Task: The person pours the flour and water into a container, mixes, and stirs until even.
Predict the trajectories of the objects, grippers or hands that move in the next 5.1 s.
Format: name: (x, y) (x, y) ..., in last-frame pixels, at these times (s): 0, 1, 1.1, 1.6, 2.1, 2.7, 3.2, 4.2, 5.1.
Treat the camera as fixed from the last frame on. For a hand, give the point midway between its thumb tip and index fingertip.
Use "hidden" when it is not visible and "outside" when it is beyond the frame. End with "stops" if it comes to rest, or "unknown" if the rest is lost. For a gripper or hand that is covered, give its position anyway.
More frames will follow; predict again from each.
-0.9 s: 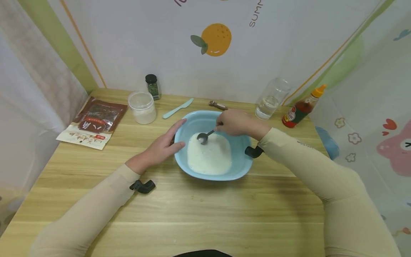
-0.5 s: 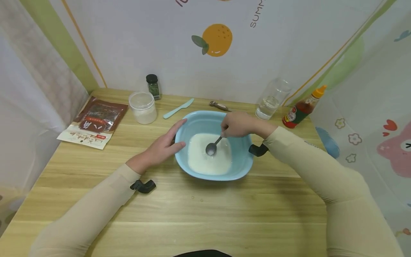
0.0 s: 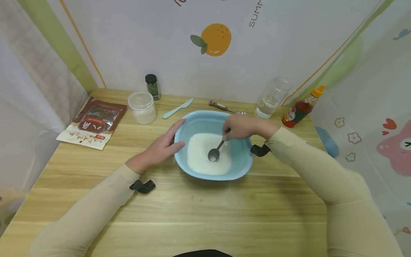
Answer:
dark brown spoon: (222, 143) (223, 150) (218, 151) (213, 143) (220, 142) (230, 131) (234, 136) (234, 131) (234, 132)
right hand: (223, 140) (226, 144) (223, 145) (220, 140) (225, 140) (233, 133) (239, 138) (240, 133) (240, 134)

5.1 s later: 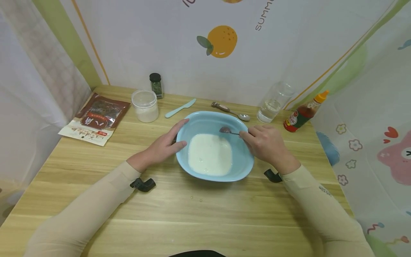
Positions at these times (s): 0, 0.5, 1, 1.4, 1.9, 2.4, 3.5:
dark brown spoon: (237, 133) (241, 130) (265, 123) (273, 129) (269, 137) (262, 141) (260, 142)
right hand: (243, 136) (248, 132) (271, 127) (278, 131) (272, 138) (266, 147) (264, 151)

